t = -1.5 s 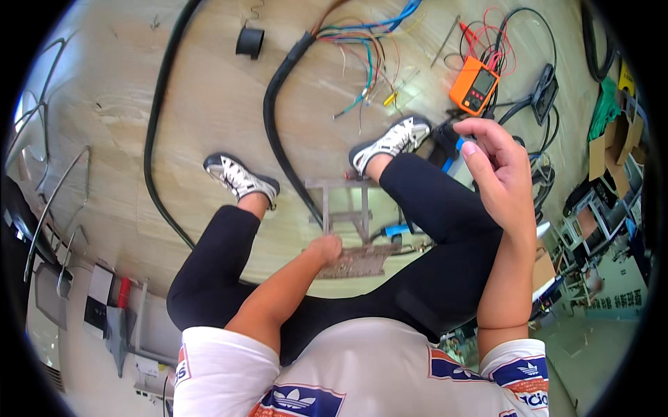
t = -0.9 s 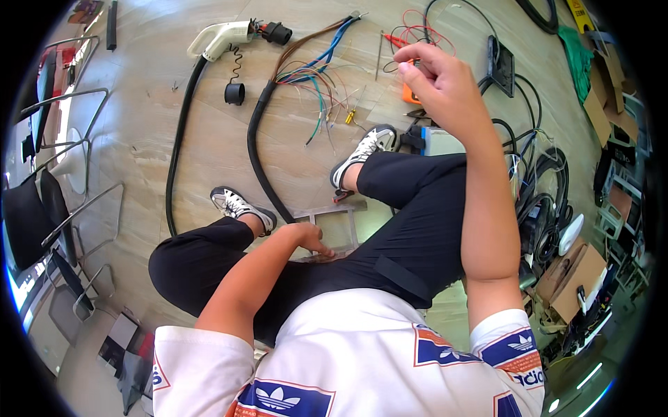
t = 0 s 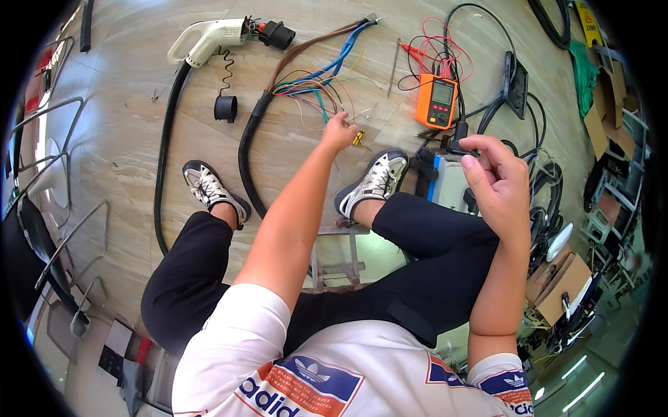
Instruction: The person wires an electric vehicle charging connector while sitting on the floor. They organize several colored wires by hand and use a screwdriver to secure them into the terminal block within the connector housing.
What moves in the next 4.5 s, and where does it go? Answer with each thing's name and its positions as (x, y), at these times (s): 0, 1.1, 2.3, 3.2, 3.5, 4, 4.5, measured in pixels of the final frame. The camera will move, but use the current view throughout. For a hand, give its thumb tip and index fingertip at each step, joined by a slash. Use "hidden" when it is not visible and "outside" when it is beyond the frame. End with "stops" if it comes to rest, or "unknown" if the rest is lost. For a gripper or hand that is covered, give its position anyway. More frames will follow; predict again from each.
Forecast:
thick black cable with colored wire ends: (300, 89) (292, 98) (295, 90) (295, 92) (291, 91) (284, 92) (289, 94)
left hand: (353, 126)/(344, 113) (309, 153)/(313, 153) (321, 175)/(319, 176) (273, 106)/(271, 97) (280, 101)/(275, 102) (275, 103)/(268, 103) (271, 108)/(261, 97)
right hand: (466, 160)/(465, 147) (335, 172)/(334, 177) (303, 119)/(306, 120) (329, 105)/(331, 106) (330, 97)/(332, 97) (319, 120)/(320, 125) (326, 115)/(327, 121)

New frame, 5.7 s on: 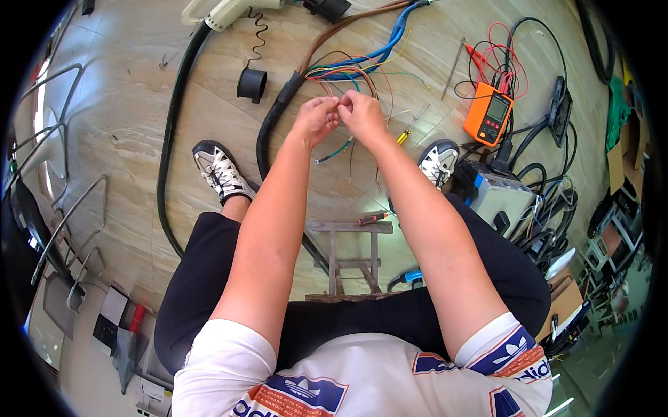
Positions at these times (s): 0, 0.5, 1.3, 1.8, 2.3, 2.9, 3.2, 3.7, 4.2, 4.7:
left hand: (335, 99)/(335, 101) (332, 101)/(337, 103) (339, 100)/(341, 106) (359, 135)/(358, 139) (347, 163)/(350, 164) (343, 162)/(343, 162) (349, 159)/(350, 160) (340, 166)/(336, 159) (346, 176)/(349, 180) (352, 181)/(353, 186)
right hand: (338, 106)/(345, 104) (339, 111)/(339, 111) (345, 131)/(343, 137) (357, 162)/(354, 170) (344, 174)/(343, 176) (353, 164)/(350, 171) (351, 167)/(347, 177) (345, 178)/(347, 183) (343, 165)/(341, 163) (345, 166)/(344, 168)

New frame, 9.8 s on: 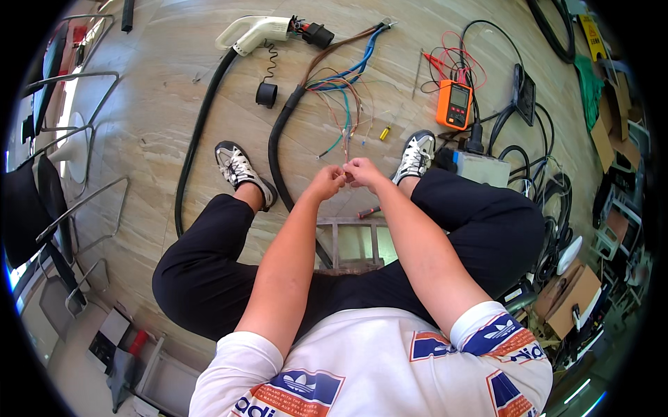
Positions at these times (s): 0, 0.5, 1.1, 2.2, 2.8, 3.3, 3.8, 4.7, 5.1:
thick black cable with colored wire ends: (329, 84) (326, 85) (326, 85) (327, 85) (326, 88) (324, 88) (327, 83) (314, 90) (320, 85)
left hand: (344, 177)/(343, 179) (342, 176)/(337, 176) (340, 178)/(337, 180) (337, 178)/(335, 180) (336, 181)/(336, 184) (329, 138)/(324, 133) (355, 252)/(350, 238) (365, 251)/(366, 230) (351, 249)/(352, 230)
right hand: (342, 164)/(343, 171) (340, 165)/(340, 170) (342, 168)/(344, 173) (380, 122)/(383, 117) (379, 121)/(381, 119) (372, 129)/(371, 126) (370, 112)/(367, 112) (377, 161)/(373, 144) (371, 163)/(370, 146)

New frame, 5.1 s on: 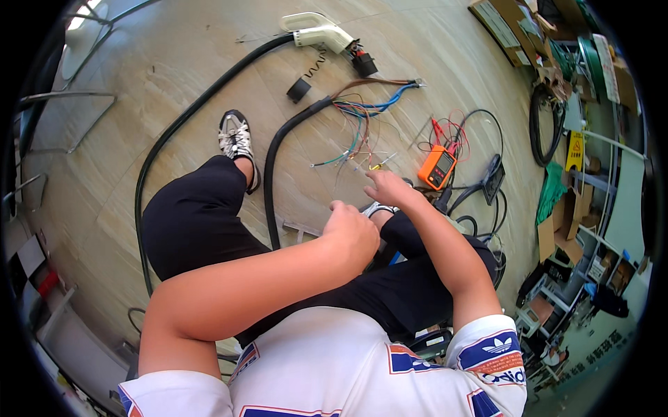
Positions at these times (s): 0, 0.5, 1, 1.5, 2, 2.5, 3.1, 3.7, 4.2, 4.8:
left hand: (349, 250)/(353, 235) (347, 248)/(351, 234) (347, 245)/(351, 234) (342, 242)/(345, 234) (337, 244)/(336, 232) (338, 245)/(339, 235) (338, 252)/(339, 240) (341, 244)/(339, 233) (339, 244)/(339, 229) (331, 245)/(317, 235)
right hand: (366, 189)/(368, 175) (369, 189)/(373, 175) (365, 194)/(369, 187) (362, 195)/(367, 188) (348, 166)/(352, 167) (395, 146)/(398, 151) (399, 156)/(401, 156) (444, 141)/(446, 136) (376, 253)/(380, 239) (407, 257)/(414, 252)

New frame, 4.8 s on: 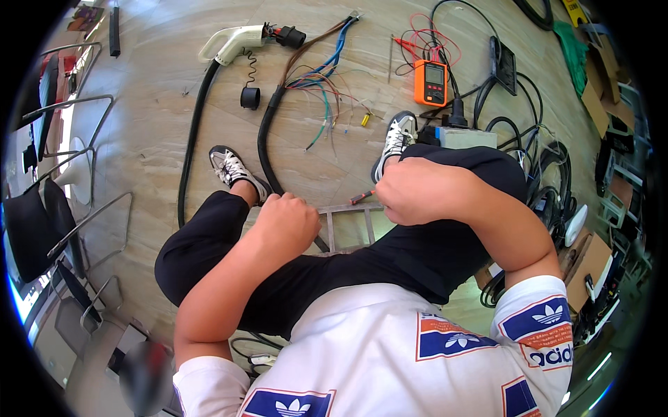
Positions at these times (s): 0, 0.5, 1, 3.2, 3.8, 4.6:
thick black cable with colored wire ends: (307, 81) (307, 81) (307, 81) (301, 74) (290, 79) (290, 79)
left hand: (314, 226)/(297, 223) (257, 248)/(245, 248) (281, 357)/(279, 348) (248, 196)/(237, 190) (206, 83)/(201, 80) (227, 48)/(217, 40)
right hand: (396, 204)/(406, 195) (389, 106)/(403, 114) (393, 62)/(402, 76) (403, 100)/(424, 112) (409, 136)/(418, 133) (434, 115)/(431, 103)

